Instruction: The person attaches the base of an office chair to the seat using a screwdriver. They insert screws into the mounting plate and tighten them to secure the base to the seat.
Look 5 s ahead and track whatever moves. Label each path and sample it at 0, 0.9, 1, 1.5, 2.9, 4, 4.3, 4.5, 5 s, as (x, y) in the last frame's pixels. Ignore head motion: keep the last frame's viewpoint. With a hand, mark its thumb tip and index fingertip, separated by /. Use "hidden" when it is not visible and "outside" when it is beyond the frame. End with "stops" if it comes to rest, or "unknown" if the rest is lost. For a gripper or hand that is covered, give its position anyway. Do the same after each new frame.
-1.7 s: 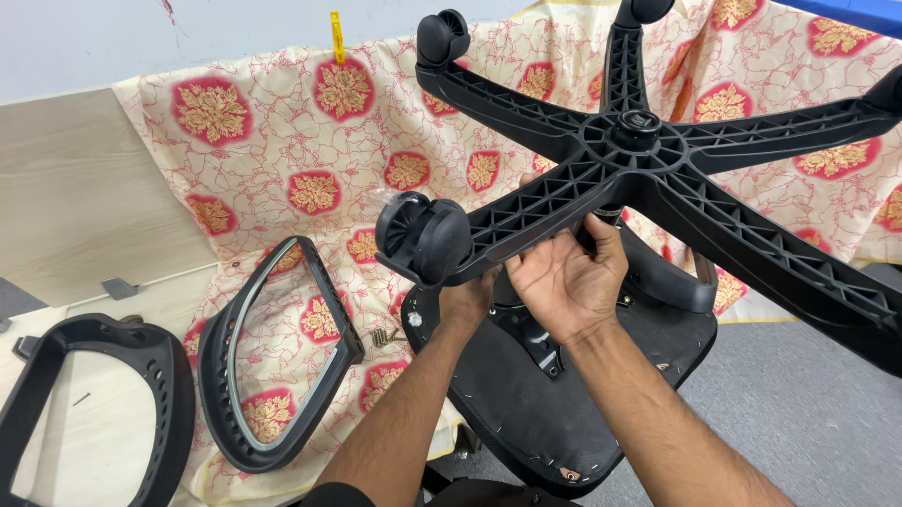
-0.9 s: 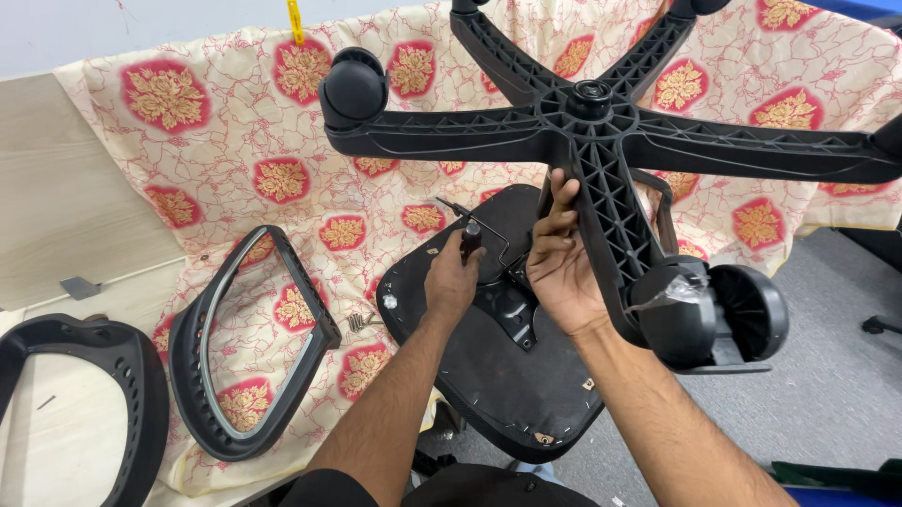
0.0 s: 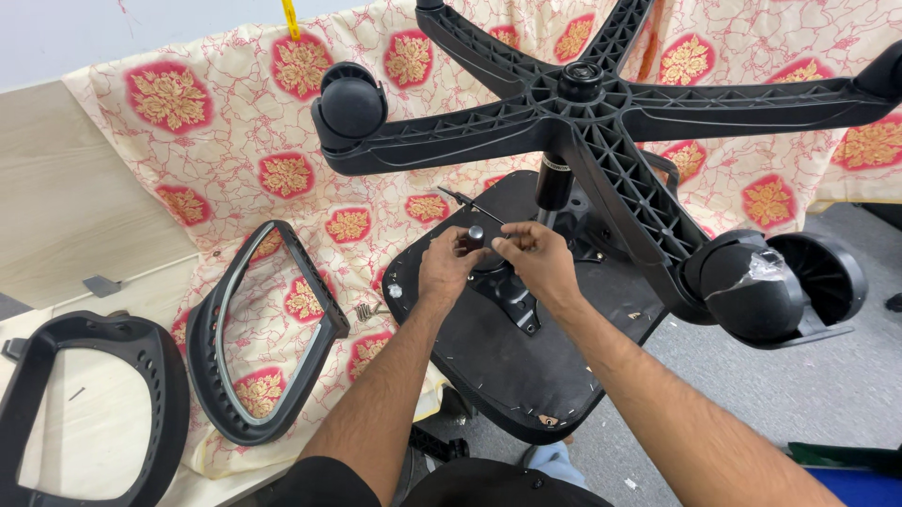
red and black screwdriver: (474, 239) (475, 233) (477, 232) (470, 238) (499, 257) (504, 255) (502, 254) (499, 254) (495, 243)
left hand: (486, 252)/(474, 238) (478, 246)/(468, 239) (483, 248)/(473, 233) (484, 255)/(481, 239) (484, 258)/(502, 264) (491, 261)/(508, 261) (492, 260)/(508, 259) (489, 256)/(508, 259) (485, 254)/(502, 254)
right hand: (496, 242)/(504, 231) (469, 234)/(474, 220) (474, 231)/(463, 217) (461, 227)/(484, 225) (487, 262)/(504, 251) (497, 253)/(508, 252) (499, 253)/(507, 251) (498, 254)/(494, 239) (487, 236)/(489, 230)

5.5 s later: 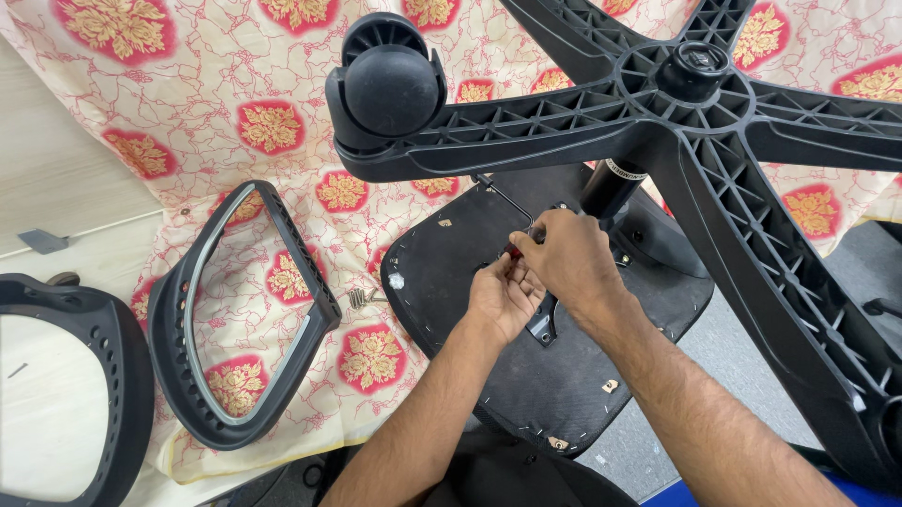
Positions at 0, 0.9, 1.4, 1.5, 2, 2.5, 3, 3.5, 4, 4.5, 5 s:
red and black screwdriver: (517, 248) (520, 249) (515, 248) (517, 247) (511, 243) (510, 246) (505, 245) (500, 244) (506, 245) (508, 242) (497, 235)
left hand: (506, 254)/(525, 249) (508, 252)/(537, 244) (502, 256)/(533, 253) (502, 257)/(530, 256) (496, 250)/(529, 254) (494, 252)/(531, 254) (491, 248)/(521, 251) (488, 248)/(518, 253) (495, 238)/(528, 246) (493, 244)/(529, 247) (485, 240)/(514, 240)
right hand: (519, 242)/(538, 248) (524, 253)/(516, 234) (522, 247)/(510, 234) (514, 244)/(512, 235) (507, 244)/(502, 226) (506, 241)/(508, 223) (505, 239)/(500, 233) (499, 242)/(495, 229) (504, 237)/(494, 232) (505, 234)/(508, 225) (497, 230)/(494, 217)

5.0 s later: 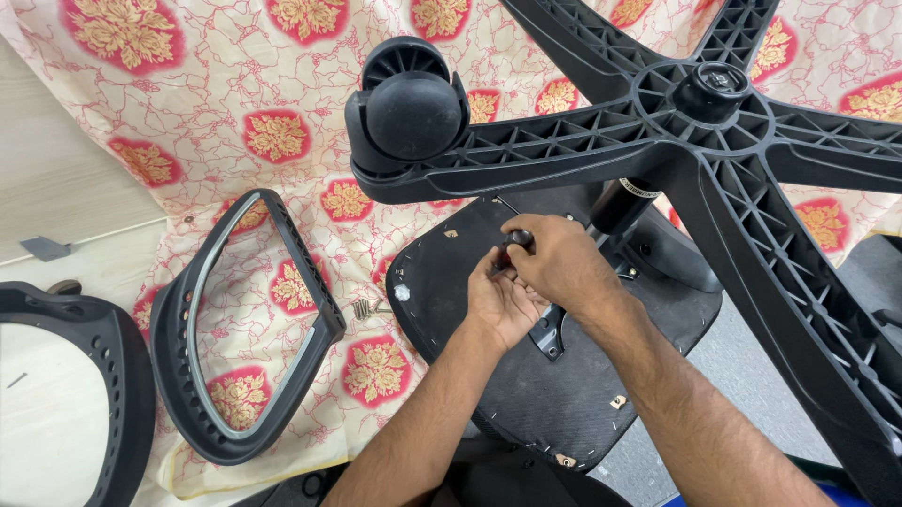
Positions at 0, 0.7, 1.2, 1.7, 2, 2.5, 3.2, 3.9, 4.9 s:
red and black screwdriver: (509, 249) (524, 266) (527, 266) (528, 269) (538, 262) (538, 269) (534, 273) (539, 258) (530, 271)
left hand: (496, 253)/(526, 254) (506, 262)/(530, 268) (509, 265)/(535, 269) (512, 274)/(538, 270) (524, 270)/(544, 268) (528, 268)/(546, 270) (518, 271)/(547, 263) (521, 265)/(548, 256) (517, 262)/(555, 261)
right hand: (511, 245)/(507, 232) (527, 269)/(508, 262) (536, 271)/(524, 254) (536, 272)/(544, 267) (537, 264)/(547, 248) (549, 263)/(543, 252) (538, 262)/(553, 266) (534, 259)/(546, 247) (538, 274)/(522, 261)

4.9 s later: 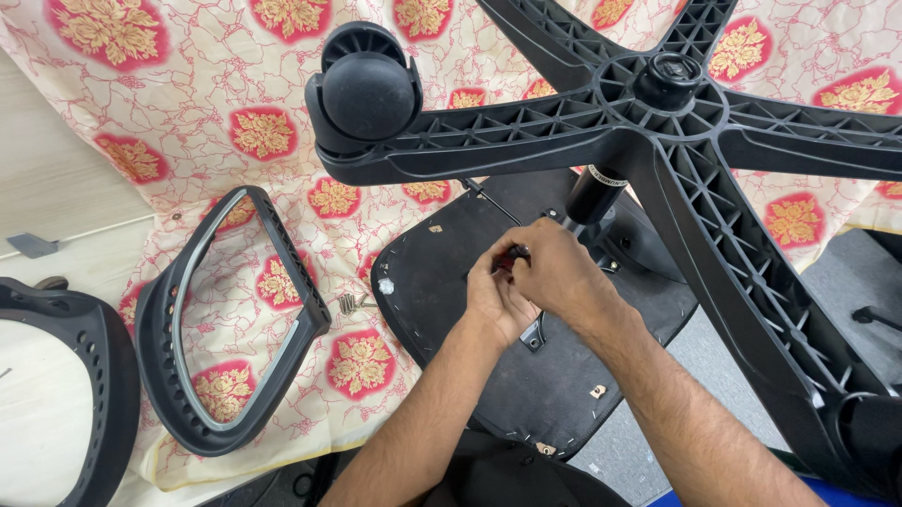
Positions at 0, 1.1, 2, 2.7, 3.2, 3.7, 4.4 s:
red and black screwdriver: (507, 259) (510, 254) (511, 239) (512, 238) (511, 252) stops
left hand: (496, 252)/(533, 250) (499, 250)/(522, 250) (493, 233)/(515, 239) (486, 233)/(505, 239) (490, 235)/(523, 247) stops
right hand: (513, 260)/(498, 249) (520, 255)/(519, 241) (504, 248)/(512, 231) (503, 241)/(512, 220) (520, 244)/(499, 235) (523, 246)/(514, 225) (517, 244)/(503, 229)

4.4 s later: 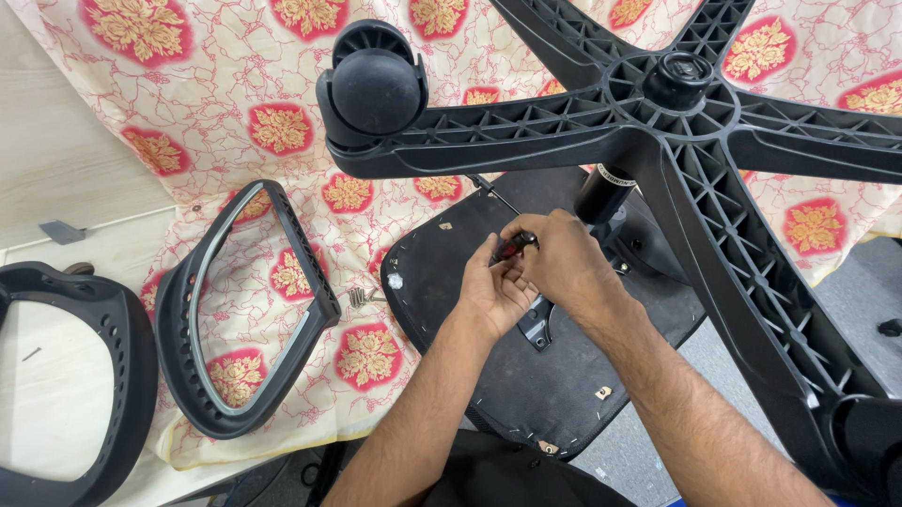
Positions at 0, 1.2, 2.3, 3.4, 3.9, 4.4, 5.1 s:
red and black screwdriver: (510, 249) (499, 250) (510, 249) (523, 250) (541, 267) (507, 311) (498, 311)
left hand: (498, 238)/(526, 249) (489, 248)/(512, 238) (500, 243)/(520, 246) (516, 249)/(534, 250) (556, 274)/(559, 287) (526, 324)/(518, 335) (489, 305)/(483, 311)
right hand: (521, 244)/(509, 229) (506, 255)/(509, 234) (507, 254)/(516, 243) (524, 254)/(524, 241) (558, 278)/(578, 270) (527, 340)/(523, 343) (516, 334)/(524, 318)

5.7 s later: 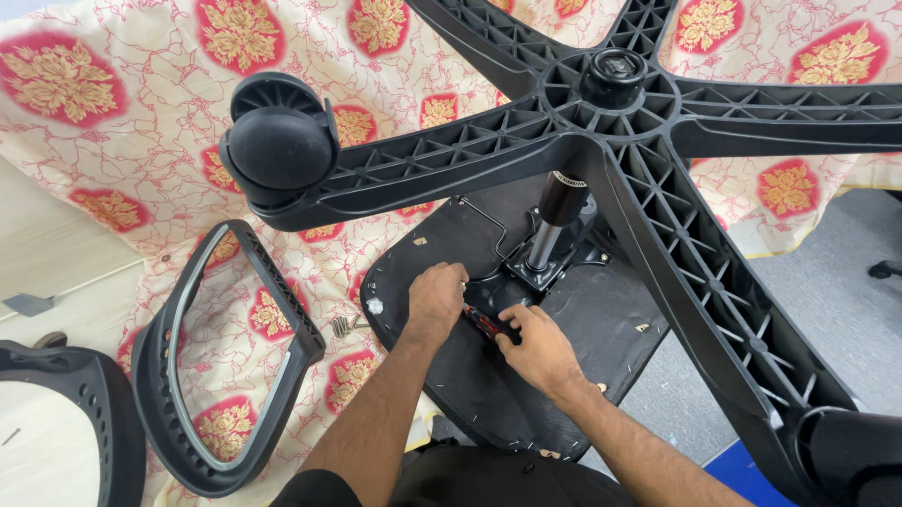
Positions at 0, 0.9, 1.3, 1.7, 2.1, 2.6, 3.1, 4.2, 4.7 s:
metal screw: (464, 283) (459, 285) hidden hidden hidden hidden hidden (456, 276) (453, 302)
left hand: (461, 284)/(462, 280) (446, 280)/(443, 283) (460, 326)/(410, 275) (472, 338)/(413, 279) (471, 337)/(413, 280) (472, 338)/(414, 279) (472, 338)/(413, 280) (470, 339)/(412, 280) (436, 319)/(417, 288)
right hand: (500, 339)/(505, 317) (493, 315)/(494, 300) (459, 284)/(472, 271) (454, 285)/(463, 288) (455, 283)/(464, 284) (457, 285)/(454, 274) (466, 285)/(456, 290) (459, 282)/(458, 276) (441, 307)/(443, 301)

